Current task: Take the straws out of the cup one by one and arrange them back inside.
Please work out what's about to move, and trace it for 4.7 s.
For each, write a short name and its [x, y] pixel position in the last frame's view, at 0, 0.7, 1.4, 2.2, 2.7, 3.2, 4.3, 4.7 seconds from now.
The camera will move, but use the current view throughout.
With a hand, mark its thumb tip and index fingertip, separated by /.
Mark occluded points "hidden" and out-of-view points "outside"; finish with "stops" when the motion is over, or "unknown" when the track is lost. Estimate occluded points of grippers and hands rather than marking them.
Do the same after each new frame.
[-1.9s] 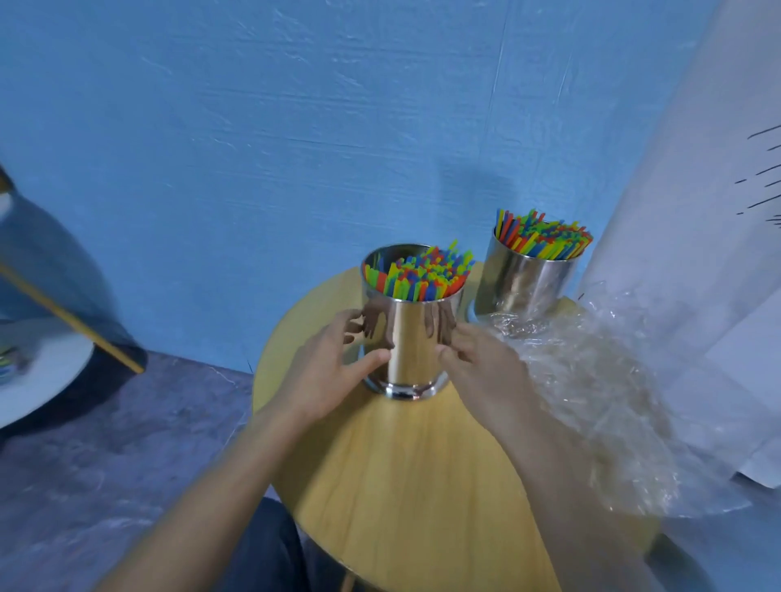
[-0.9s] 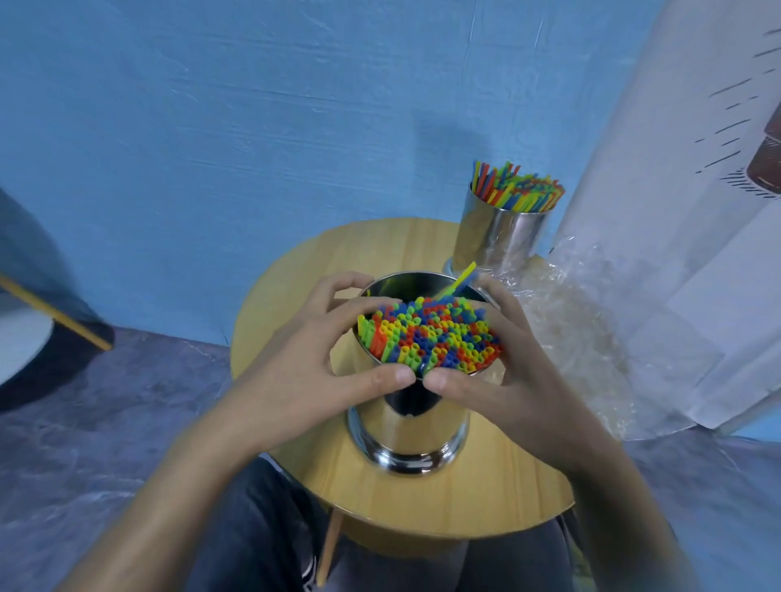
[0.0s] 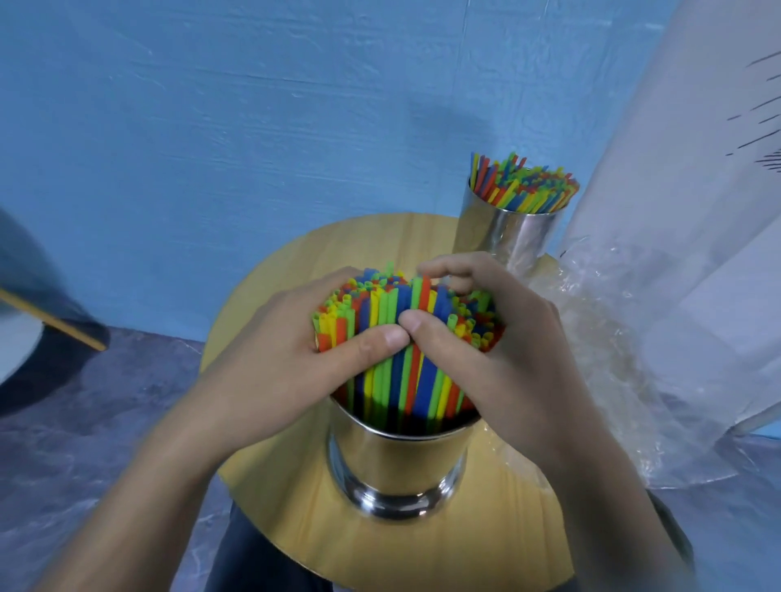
bundle of multicolored straws: [404, 336] [408, 336] [410, 348] [415, 351] [415, 356] [414, 358] [403, 354] [403, 354]
blue straw: hidden hidden hidden hidden hidden hidden [363, 213] [488, 240]
left hand: [406, 332]/[412, 293] [404, 341]/[404, 287] [406, 316]/[409, 255] [415, 323]/[415, 283] [419, 342]/[408, 307] [417, 335]/[416, 306] [307, 158]/[303, 150] [354, 232]/[337, 246]
right hand: [411, 320]/[422, 270] [415, 353]/[408, 298] [447, 315]/[441, 292] [452, 292]/[443, 284] [451, 300]/[447, 287] [454, 306]/[455, 302] [444, 303]/[432, 289] [559, 250]/[547, 237]

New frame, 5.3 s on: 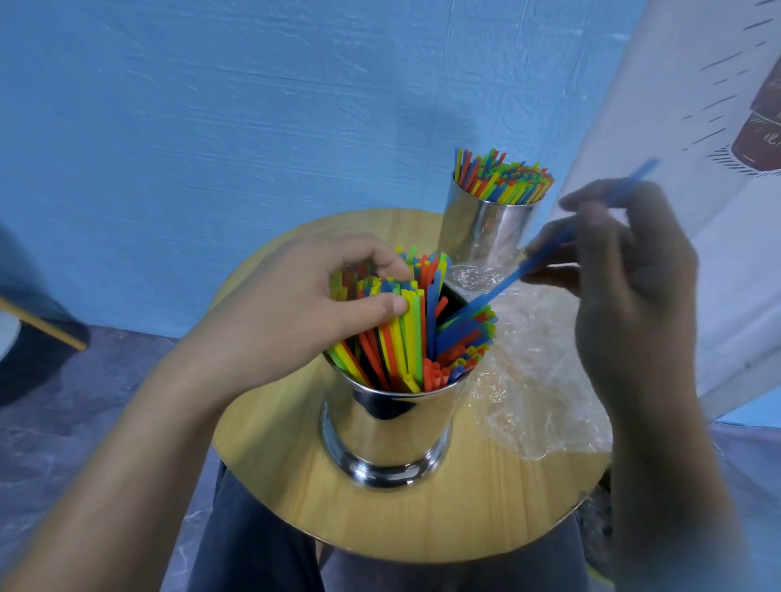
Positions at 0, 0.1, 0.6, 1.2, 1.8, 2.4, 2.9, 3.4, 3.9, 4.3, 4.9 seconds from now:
blue straw: [537, 259] [489, 281] [450, 309] hidden hidden hidden hidden hidden hidden hidden hidden
yellow straw: hidden hidden hidden hidden hidden [384, 277] [384, 235] [513, 215] [492, 277] [435, 319] hidden
left hand: [406, 301]/[410, 282] [409, 303]/[410, 279] [413, 309]/[414, 279] [420, 300]/[417, 285] [435, 285]/[429, 274] [329, 148]/[324, 143] [259, 147]/[257, 165] [361, 226]/[347, 236] [404, 323]/[398, 291] [390, 316]/[394, 304] [429, 277]/[420, 254]
right hand: [594, 200]/[566, 208] [520, 233]/[514, 216] [465, 271]/[447, 270] [450, 289]/[437, 294] [451, 293]/[432, 298] [437, 297]/[421, 296] [435, 301]/[424, 312] [595, 206]/[550, 211] [515, 255]/[523, 237] [462, 268]/[443, 260] [442, 278]/[457, 288]

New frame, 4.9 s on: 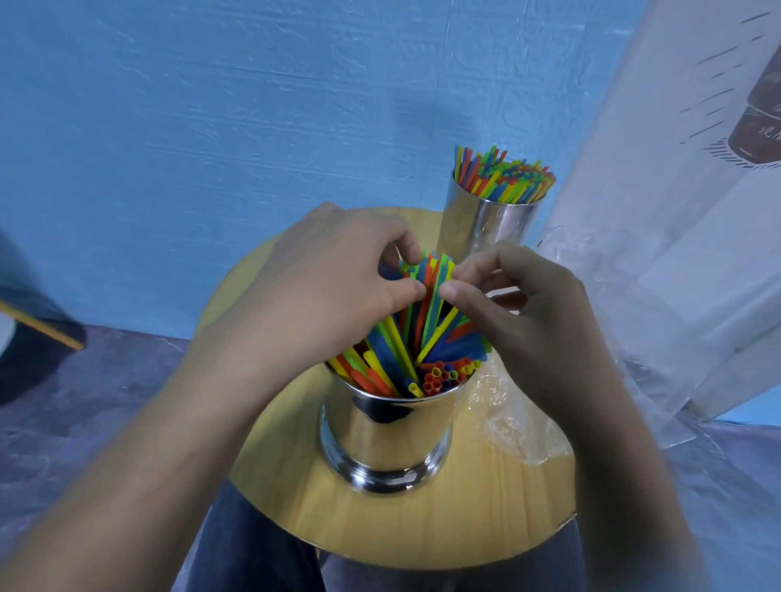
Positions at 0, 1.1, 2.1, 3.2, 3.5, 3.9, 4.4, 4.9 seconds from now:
small bunch of blue and red straws: hidden hidden [436, 324] [408, 247] [378, 233] [366, 214] [422, 216] [509, 222]
left hand: [430, 279]/[421, 256] [451, 280]/[442, 273] [445, 287]/[452, 282] [399, 139]/[403, 144] [322, 85]/[335, 92] [290, 74]/[306, 85] [292, 162]/[303, 169] [422, 204]/[421, 217]
right hand: [444, 281]/[458, 291] [457, 284]/[453, 284] [452, 294]/[447, 298] [425, 303]/[418, 290] [409, 311]/[401, 313] [404, 309]/[411, 316] [493, 235]/[487, 237] [558, 215]/[551, 221]

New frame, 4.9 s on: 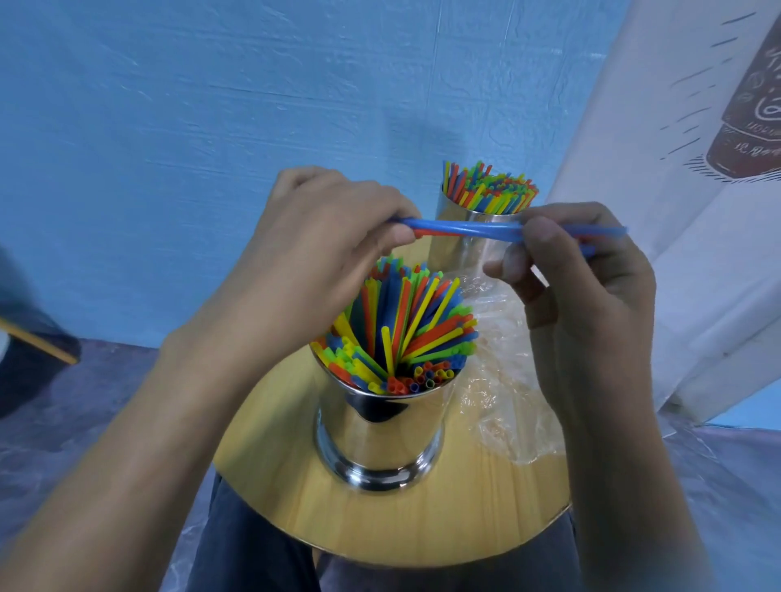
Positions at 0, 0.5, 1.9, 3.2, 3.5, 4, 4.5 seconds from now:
bundle of multicolored straws: [392, 331] [392, 331] [390, 343] stops
small bunch of blue and red straws: [488, 231] [531, 250] hidden hidden hidden hidden hidden
green straw: hidden hidden hidden hidden hidden [423, 312] [407, 279]
left hand: [410, 216]/[409, 228] [400, 235]/[423, 225] [433, 292]/[409, 283] [431, 301]/[427, 297] [445, 294]/[440, 294] [445, 284]/[435, 283] [422, 250]/[419, 246]
right hand: [530, 224]/[525, 229] [598, 200]/[562, 229] [434, 275]/[424, 274] [430, 278]/[433, 285] [425, 274]/[436, 279] [438, 276]/[435, 272] [440, 281]/[436, 285]

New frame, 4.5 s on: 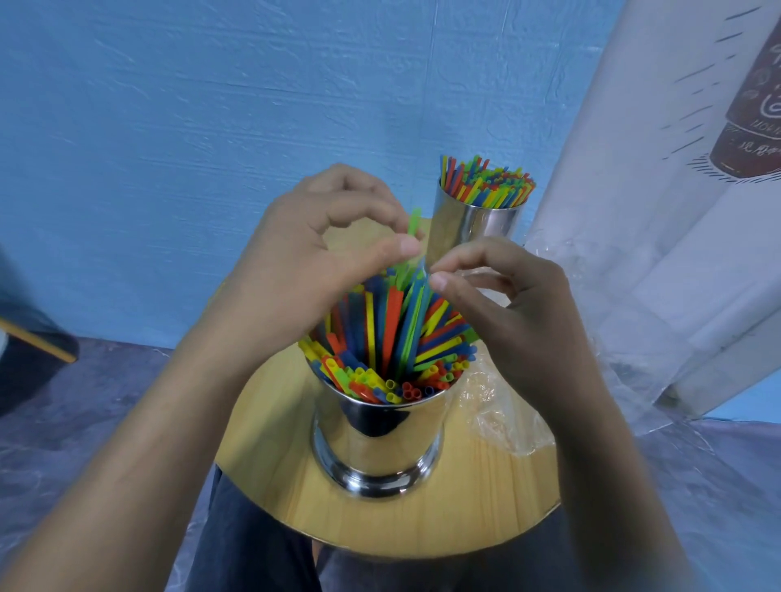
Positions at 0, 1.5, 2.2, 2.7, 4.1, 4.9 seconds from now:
green straw: [404, 271] [449, 304] hidden hidden hidden hidden
pair of green and blue straws: hidden hidden hidden hidden [408, 304] [364, 206]
left hand: [419, 242]/[416, 238] [414, 290]/[410, 270] [417, 270]/[438, 268] [420, 241]/[431, 235] [423, 251]/[428, 239] [262, 138]/[264, 132]
right hand: [438, 273]/[433, 277] [464, 259]/[480, 237] [446, 284]/[441, 286] [449, 271]/[437, 272] [413, 275]/[408, 284] [422, 268]/[412, 249]

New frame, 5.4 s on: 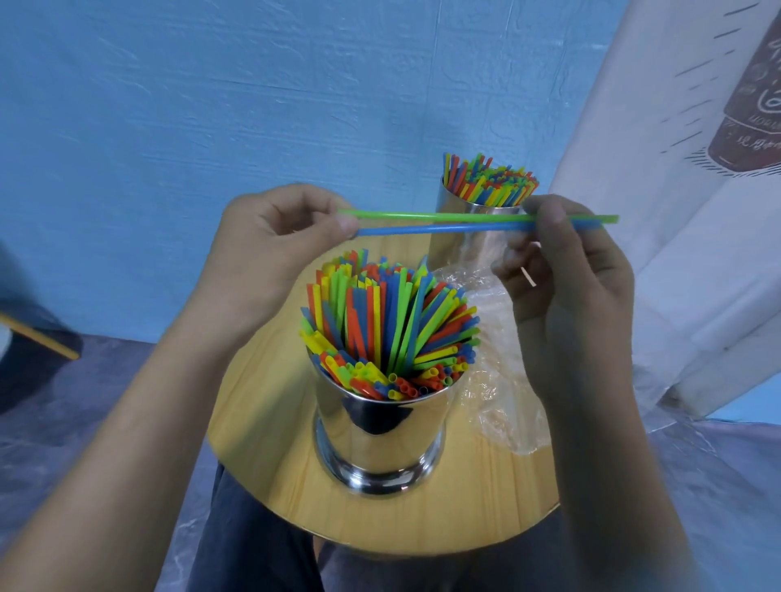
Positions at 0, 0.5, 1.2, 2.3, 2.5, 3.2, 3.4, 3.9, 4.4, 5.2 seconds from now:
bundle of multicolored straws: [387, 328] [387, 328] [392, 330] [396, 347] stops
pair of green and blue straws: [476, 222] [488, 289] [428, 326] hidden hidden hidden hidden hidden hidden hidden
left hand: [351, 224]/[350, 226] [389, 274]/[402, 235] [413, 288]/[411, 251] [417, 297]/[404, 283] [418, 288]/[408, 282] [424, 293]/[424, 279] [412, 298]/[407, 296] [414, 294]/[410, 289] [424, 289]/[423, 288] [431, 284]/[426, 281]
right hand: [537, 213]/[522, 218] [535, 227]/[514, 254] [448, 268]/[453, 272] [442, 275]/[426, 291] [439, 281]/[436, 292] [449, 287]/[438, 284] [444, 296]/[430, 283] [446, 296]/[433, 286] [436, 287]/[431, 279] [434, 289]/[430, 274]

